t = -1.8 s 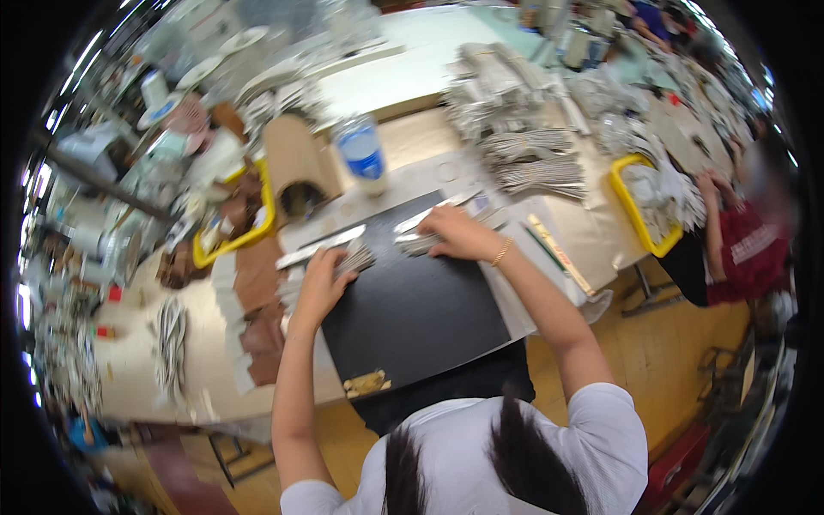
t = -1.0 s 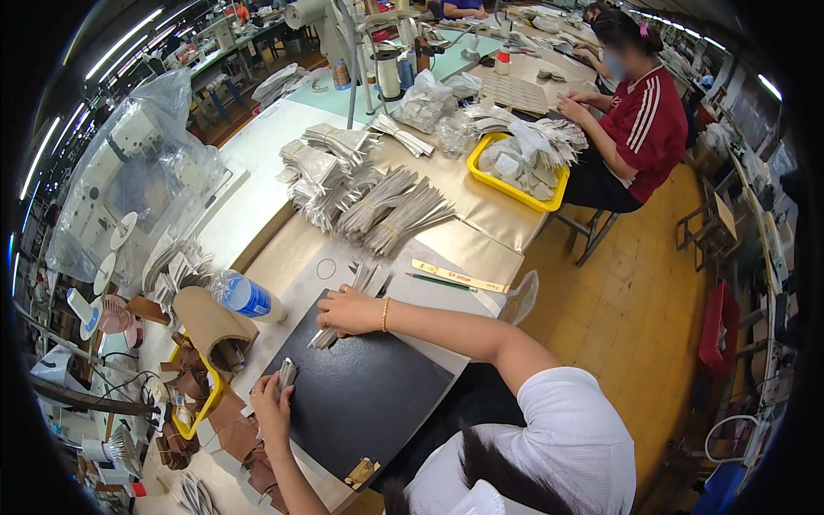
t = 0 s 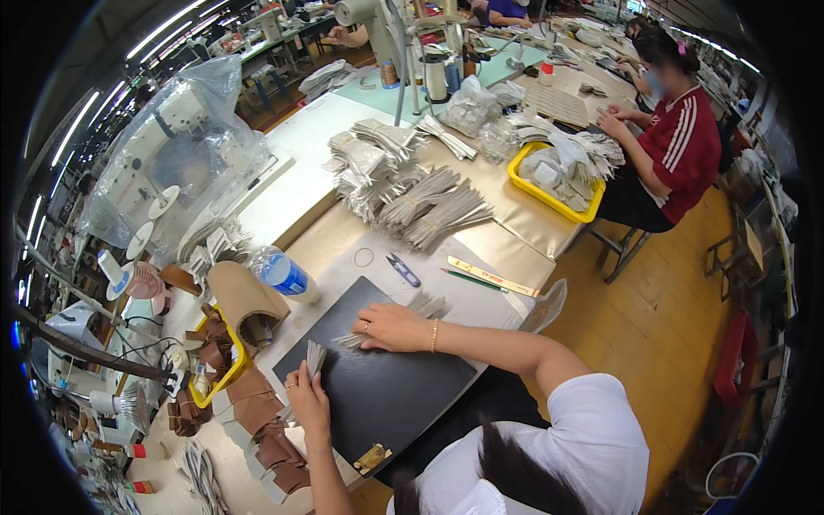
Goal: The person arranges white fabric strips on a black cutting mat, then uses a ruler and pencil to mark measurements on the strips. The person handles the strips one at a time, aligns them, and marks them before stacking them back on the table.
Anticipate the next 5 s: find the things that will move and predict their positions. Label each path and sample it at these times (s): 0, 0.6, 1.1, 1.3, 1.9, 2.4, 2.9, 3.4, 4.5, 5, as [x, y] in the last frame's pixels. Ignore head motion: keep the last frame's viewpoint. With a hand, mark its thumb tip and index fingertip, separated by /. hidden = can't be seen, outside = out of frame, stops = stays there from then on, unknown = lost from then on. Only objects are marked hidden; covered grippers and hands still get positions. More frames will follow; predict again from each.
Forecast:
bundle of grey-white fabric strips: [390, 323] [337, 379] [342, 374] [334, 391] [338, 398] [348, 399] [361, 401] [354, 405] [362, 395] [452, 214]
thin rubber band: [364, 257] [364, 257] [364, 257] [364, 257] [373, 244] [379, 269] [355, 335] hidden hidden hidden
left hand: [315, 376]/[303, 362] [330, 375]/[322, 357] [364, 394]/[327, 365] [360, 388]/[334, 367] [368, 377]/[339, 363] [378, 380]/[355, 367] [366, 388]/[370, 355] [337, 382]/[355, 366] [397, 416]/[363, 390] [405, 389]/[379, 370]
right hand: [365, 349]/[360, 333] [339, 383]/[332, 365] [362, 371]/[354, 356] [367, 307]/[365, 301] [372, 251]/[376, 246] [374, 280]/[372, 266] [382, 355]/[347, 309] [426, 424]/[388, 414] [395, 434]/[358, 392] [461, 223]/[435, 208]

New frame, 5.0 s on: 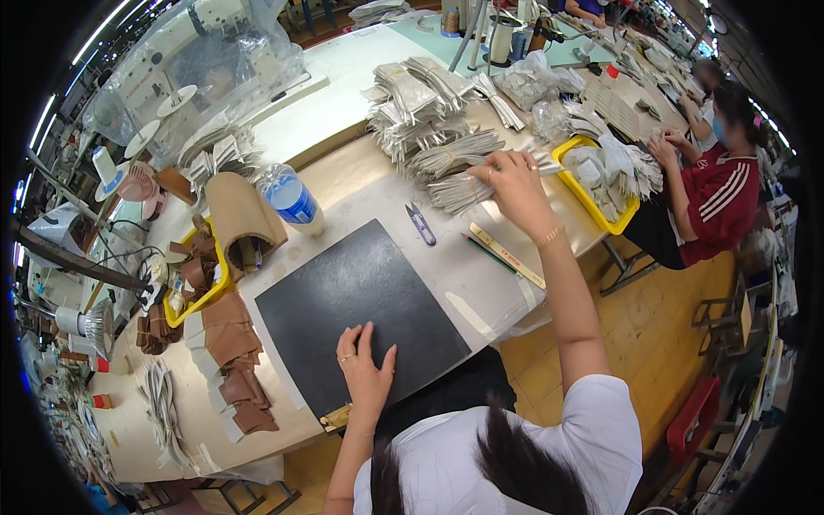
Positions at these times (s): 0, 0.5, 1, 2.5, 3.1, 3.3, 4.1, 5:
bundle of glossy white fabric strips: [497, 102] [497, 102] [494, 92] [351, 333] [362, 359] [365, 361] [380, 366] [378, 365]
thin rubber band: hidden hidden hidden hidden hidden hidden [418, 339] [460, 225]
left hand: [393, 349]/[371, 324] [391, 348]/[376, 325] [394, 346]/[375, 324] [354, 319]/[364, 302] [354, 335]/[372, 319] [361, 336]/[378, 322] [402, 363]/[406, 349] [401, 362]/[399, 358]
right hand: [496, 192]/[474, 168] [442, 196]/[452, 156] [484, 111]/[485, 102] [381, 347]/[364, 331] [374, 348]/[364, 341] [380, 348]/[372, 344] [422, 339]/[426, 336] [452, 224]/[455, 226]

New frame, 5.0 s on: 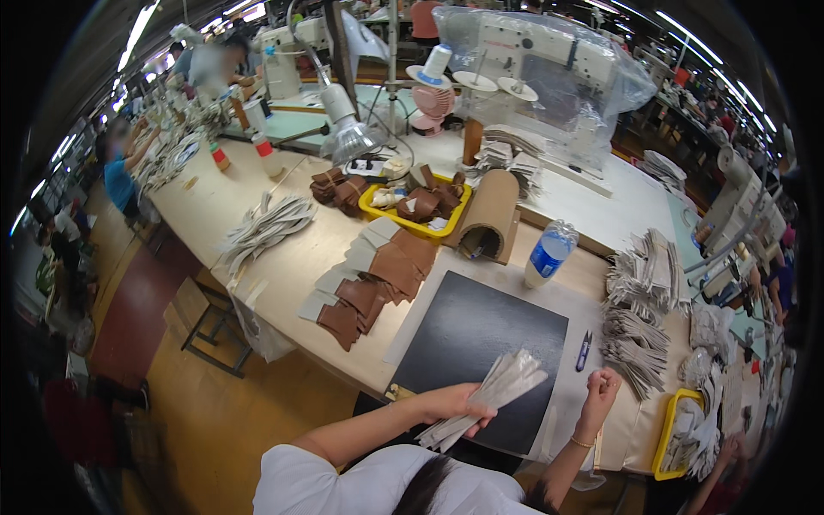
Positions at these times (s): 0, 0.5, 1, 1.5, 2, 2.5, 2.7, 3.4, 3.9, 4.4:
bundle of glossy white fabric strips: [485, 400] [486, 400] [468, 398] [461, 395] [466, 390] [461, 384] [452, 380] [460, 382] [463, 380] [451, 370]
thin rubber band: [601, 376] [592, 385] [582, 393] [593, 388] [583, 368] hidden hidden hidden hidden hidden
white fabric strip: hidden hidden hidden hidden hidden [509, 376] [567, 369] [561, 323] stops
left hand: [496, 414]/[491, 410] [493, 379]/[504, 399] [471, 380]/[486, 396] [467, 379]/[483, 391] [476, 379]/[485, 386] [469, 371]/[479, 376] [462, 365]/[471, 369] [470, 380]/[472, 378] [476, 386]/[475, 376] [465, 364]/[466, 357]
right hand: [598, 371]/[597, 374] [583, 382]/[584, 386] [580, 387]/[577, 390] [594, 384]/[593, 388] [579, 367]/[583, 363] [505, 375]/[507, 373] [571, 356]/[570, 352] [513, 356]/[516, 331] [502, 356]/[497, 356] [531, 361]/[527, 358]

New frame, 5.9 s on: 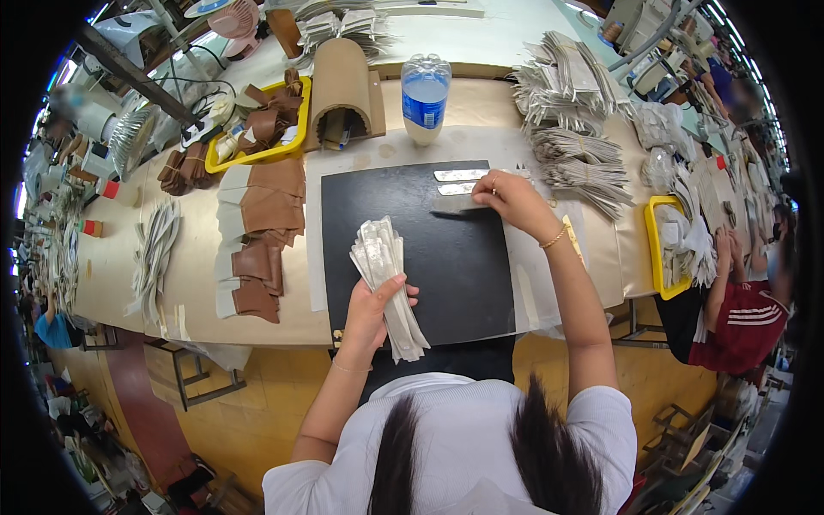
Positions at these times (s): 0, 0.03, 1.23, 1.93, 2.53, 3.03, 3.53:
white fabric strip: [463, 202] [465, 205] [484, 196] stops
white fabric strip: hidden hidden [403, 281] [472, 221] [488, 224] [487, 205] [488, 203]
right hand: [478, 195]/[482, 192] [478, 199]/[482, 197] [416, 280]/[420, 276] [470, 223]/[476, 206] [505, 227]/[511, 222] [500, 202]/[507, 200] [499, 201]/[506, 200]

